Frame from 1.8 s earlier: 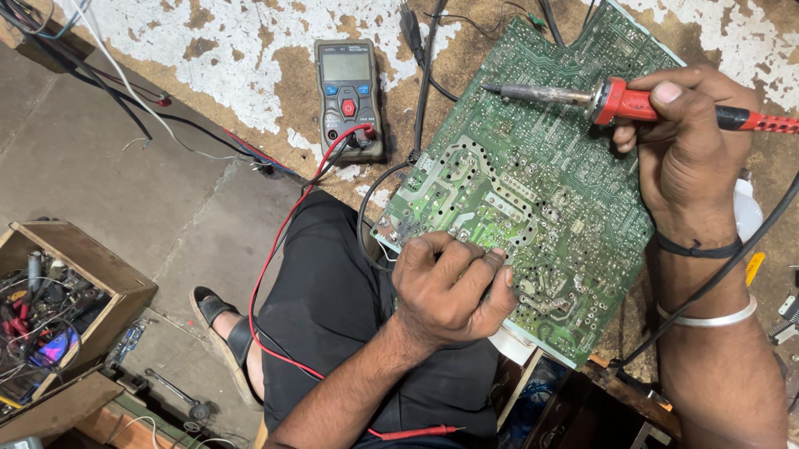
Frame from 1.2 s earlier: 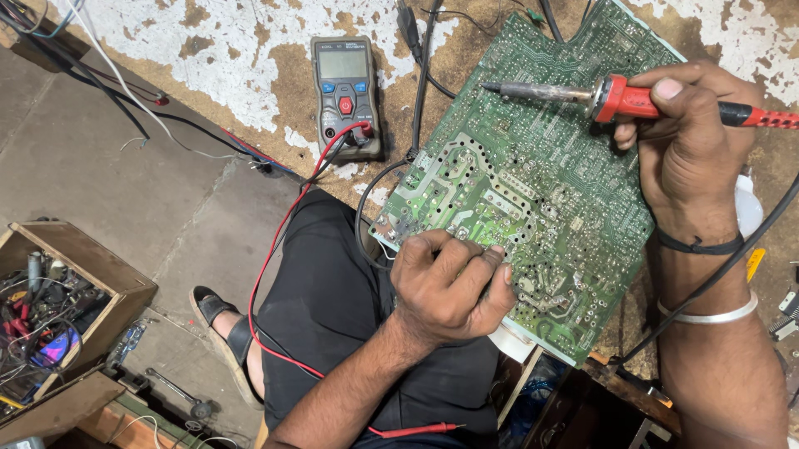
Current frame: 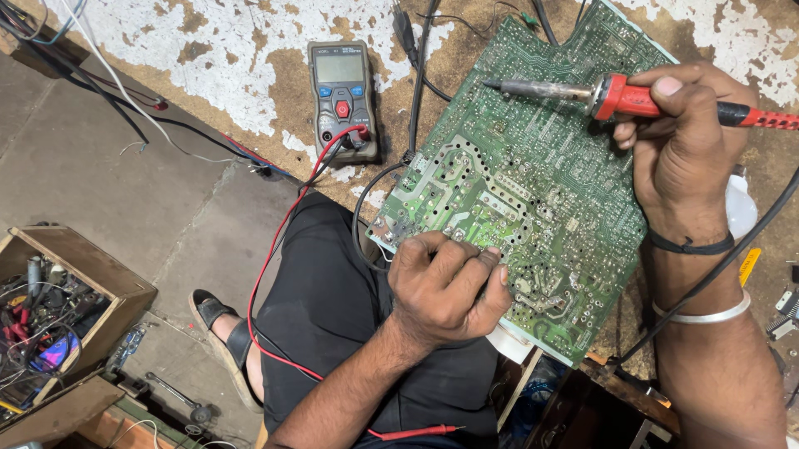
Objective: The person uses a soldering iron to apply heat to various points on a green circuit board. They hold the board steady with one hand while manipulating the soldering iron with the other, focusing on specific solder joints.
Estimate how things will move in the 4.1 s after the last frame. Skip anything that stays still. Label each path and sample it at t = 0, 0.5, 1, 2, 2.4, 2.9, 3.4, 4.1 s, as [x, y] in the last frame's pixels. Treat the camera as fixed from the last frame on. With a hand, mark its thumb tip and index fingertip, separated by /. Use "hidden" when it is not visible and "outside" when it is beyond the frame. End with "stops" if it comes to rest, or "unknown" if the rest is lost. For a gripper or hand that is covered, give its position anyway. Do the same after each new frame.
red and black soldering iron: [637, 101] [635, 101] [631, 103] [620, 133] [632, 106] [636, 101] [635, 105] [611, 149]
right hand: [668, 90]/[643, 99] [668, 83]/[638, 99] [666, 86]/[639, 103] [624, 130]/[623, 121] [660, 90]/[635, 100] [669, 87]/[639, 102] [663, 94]/[639, 103] [611, 145]/[620, 130]

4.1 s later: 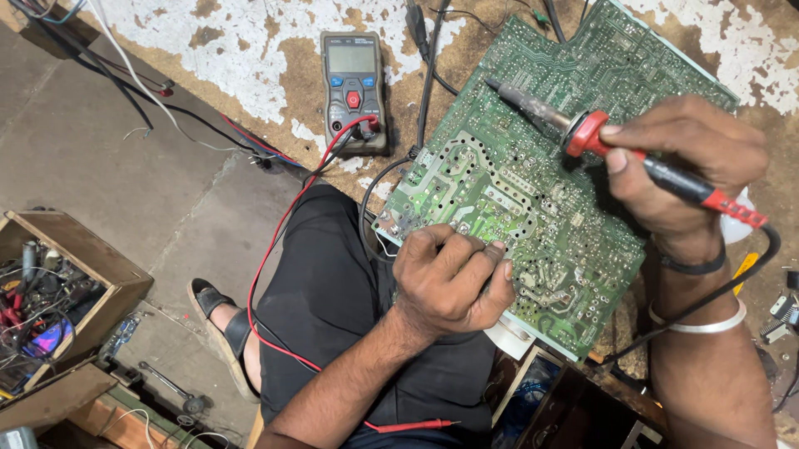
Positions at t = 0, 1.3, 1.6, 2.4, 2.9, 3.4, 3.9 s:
red and black soldering iron: [614, 151] [637, 110] [659, 94] [628, 133] [620, 131] stops
right hand: [615, 146]/[623, 132] [667, 98]/[640, 104] [697, 79]/[662, 94] [645, 117]/[629, 121] [631, 115]/[620, 121] [629, 117]/[619, 121] [622, 122]/[615, 123]

